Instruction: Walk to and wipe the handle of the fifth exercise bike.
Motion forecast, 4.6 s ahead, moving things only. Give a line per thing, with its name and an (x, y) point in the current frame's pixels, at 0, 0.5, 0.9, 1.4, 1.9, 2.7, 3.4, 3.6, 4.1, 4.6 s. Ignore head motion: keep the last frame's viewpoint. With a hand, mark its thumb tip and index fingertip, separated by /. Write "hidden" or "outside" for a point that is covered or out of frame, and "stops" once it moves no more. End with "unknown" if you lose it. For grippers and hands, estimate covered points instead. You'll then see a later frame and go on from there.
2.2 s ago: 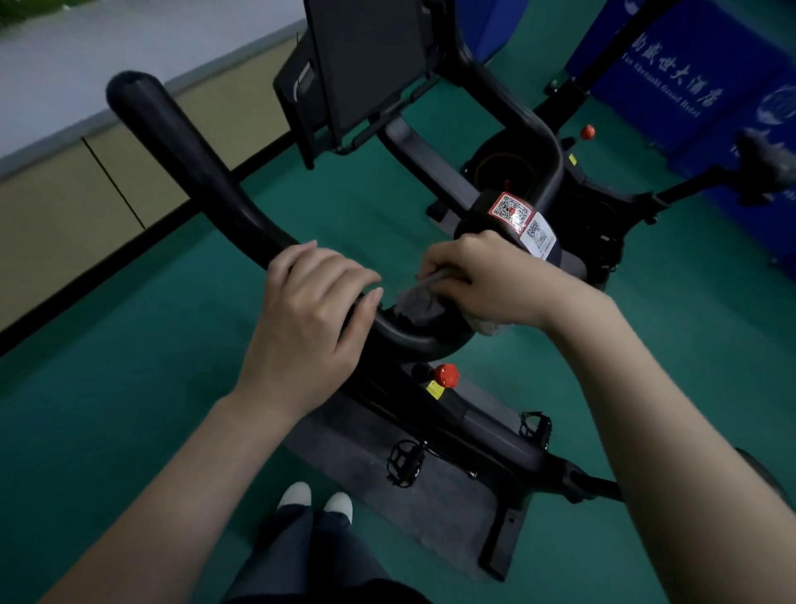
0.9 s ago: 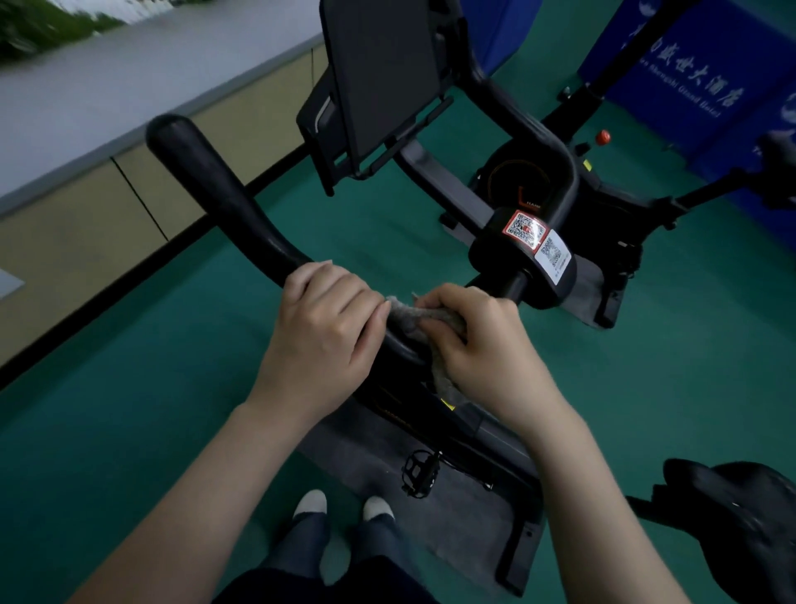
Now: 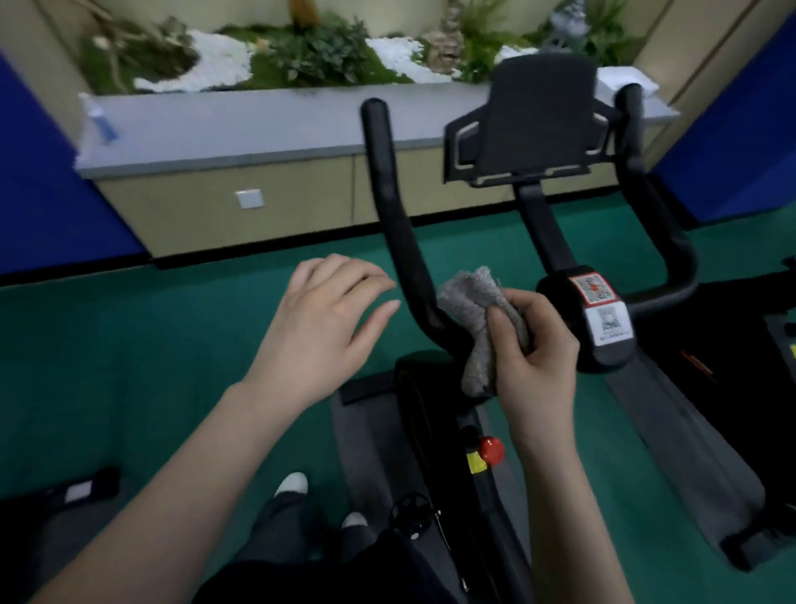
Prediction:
gray cleaning cloth: (476, 321) (279, 351) outside outside outside outside hidden hidden hidden hidden
left hand: (393, 300)/(386, 288) (182, 409)/(167, 365) outside outside outside outside unknown
right hand: (493, 310)/(484, 303) (292, 336)/(278, 333) outside outside outside outside unknown

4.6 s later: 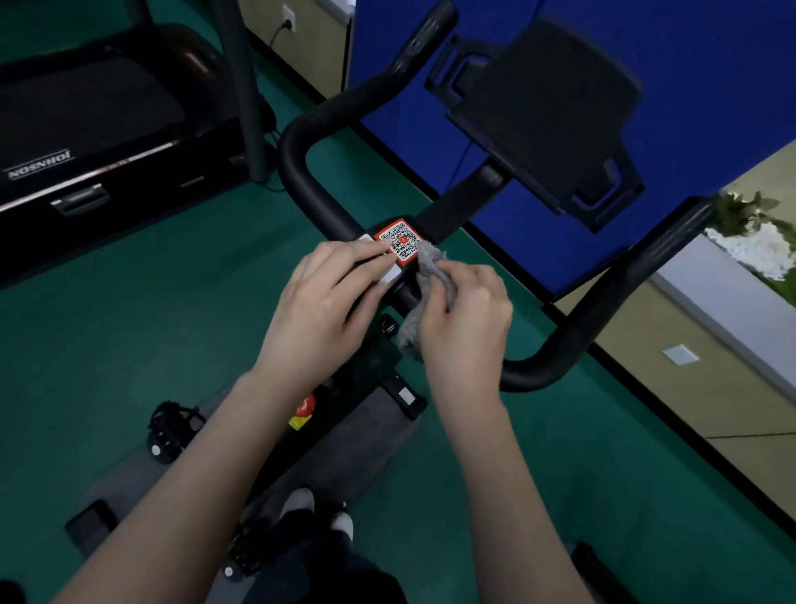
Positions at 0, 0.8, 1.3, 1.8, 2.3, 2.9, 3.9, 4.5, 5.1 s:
gray cleaning cloth: (427, 289) (476, 348) (416, 302) (459, 316) (483, 332) (501, 355) (384, 348) (430, 382) (434, 396)
left hand: (382, 279)/(387, 256) (380, 279)/(385, 256) (362, 269)/(382, 258) (403, 292)/(406, 256) (401, 289)/(409, 254) (401, 283)/(409, 254) (388, 280)/(410, 255) (435, 318)/(443, 289) (442, 326)/(443, 297)
right hand: (440, 276)/(442, 255) (476, 348)/(493, 327) (426, 312)/(431, 296) (480, 309)/(482, 294) (457, 305)/(449, 308) (505, 329)/(490, 319) (402, 331)/(409, 318) (443, 364)/(457, 341) (454, 378)/(454, 354)

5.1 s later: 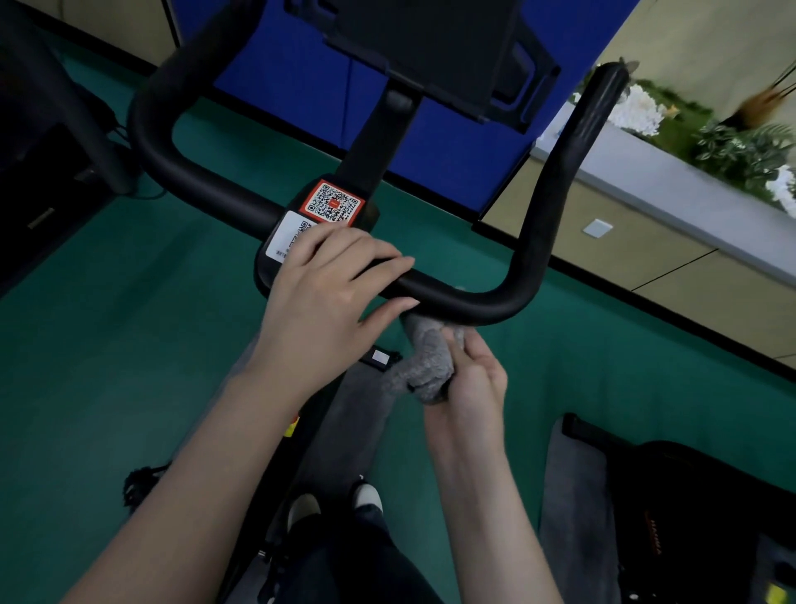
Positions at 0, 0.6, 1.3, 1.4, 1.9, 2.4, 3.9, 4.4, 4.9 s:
gray cleaning cloth: (427, 356) (509, 331) (522, 310) (532, 294) (484, 288) (488, 289) (558, 268) (550, 280) (515, 295)
left hand: (412, 284)/(401, 253) (445, 303)/(437, 273) (444, 302)/(440, 277) (446, 302)/(440, 279) (442, 302)/(425, 272) (445, 300)/(426, 276) (516, 288)/(493, 279) (518, 291)/(491, 283) (522, 289)/(496, 277)
right hand: (440, 331)/(431, 307) (523, 335)/(551, 318) (534, 308)/(538, 281) (548, 289)/(545, 260) (470, 259)/(450, 268) (483, 265)/(465, 267) (569, 277)/(570, 263) (561, 275)/(558, 275) (519, 273)/(524, 278)

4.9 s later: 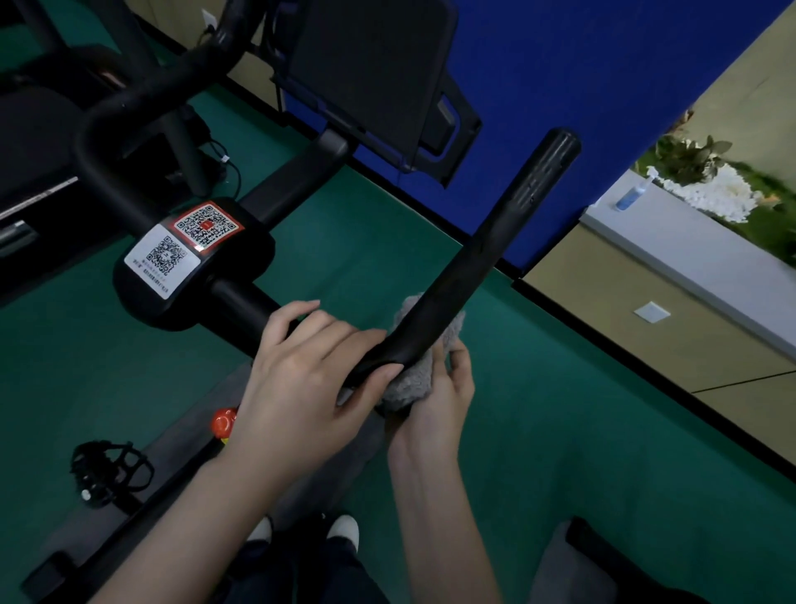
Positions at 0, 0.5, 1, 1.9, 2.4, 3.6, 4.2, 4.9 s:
gray cleaning cloth: (417, 361) (388, 389) (463, 345) (394, 311) (415, 289) (476, 281) (498, 289) (429, 352)
left hand: (390, 355)/(378, 335) (392, 354)/(382, 336) (393, 352)/(378, 337) (390, 354)/(373, 341) (391, 353)/(371, 344) (431, 328)/(417, 303) stops
right hand: (432, 337)/(427, 344) (397, 358)/(394, 360) (477, 341)/(475, 334) (372, 292)/(367, 293) (398, 263)/(394, 267) (493, 288)/(493, 272) (510, 297)/(512, 290) (434, 323)/(429, 317)

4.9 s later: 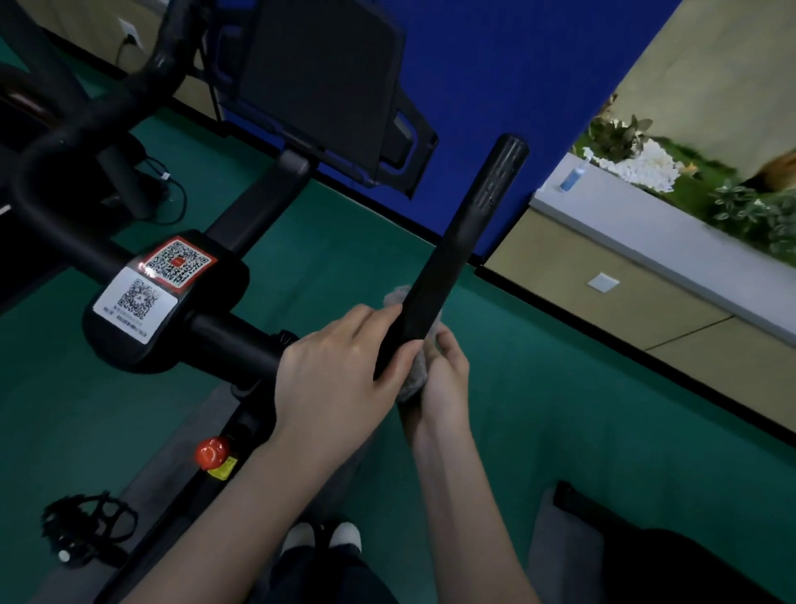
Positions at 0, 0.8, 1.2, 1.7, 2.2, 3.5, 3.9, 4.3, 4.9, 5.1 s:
gray cleaning cloth: (412, 355) (435, 325) (468, 280) (467, 258) (447, 241) (437, 220) (441, 212) (457, 195) (462, 181) (477, 174)
left hand: (416, 335)/(399, 308) (414, 333)/(395, 311) (434, 309)/(396, 293) (434, 311)/(408, 288) (431, 306)/(411, 283) (445, 272)/(422, 266) (445, 271)/(424, 267) (445, 274)/(426, 264) (447, 273)/(426, 255) (457, 266)/(436, 242)
right hand: (413, 326)/(408, 322) (440, 300)/(434, 296) (486, 275)/(482, 268) (477, 252)/(475, 239) (435, 224)/(430, 229) (433, 209)/(443, 214) (436, 204)/(438, 213) (456, 183)/(450, 193) (477, 169)/(459, 166) (500, 169)/(485, 153)

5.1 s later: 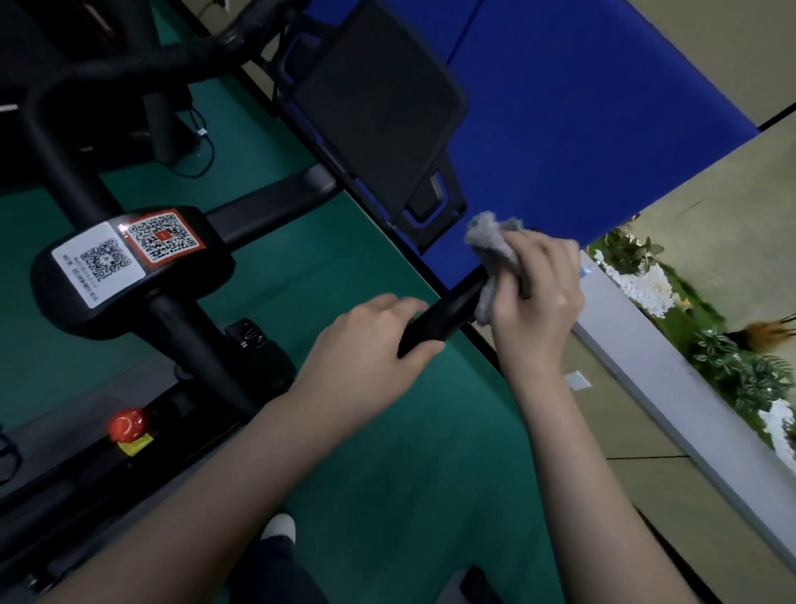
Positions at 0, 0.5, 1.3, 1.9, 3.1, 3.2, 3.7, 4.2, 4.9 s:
gray cleaning cloth: (493, 254) (491, 307) (460, 351) (439, 336) (522, 285) (519, 298) (525, 271) (526, 207) (543, 243)
left hand: (442, 336)/(431, 303) (435, 339)/(435, 299) (432, 340)/(440, 301) (434, 335)/(443, 298) (457, 320)/(460, 282) stops
right hand: (516, 258)/(507, 238) (499, 312)/(505, 301) (460, 355)/(453, 354) (445, 313)/(445, 305) (536, 272)/(533, 265) (528, 284)/(528, 279) (525, 271)/(534, 254) (533, 194)/(512, 200) (554, 230)/(543, 218)

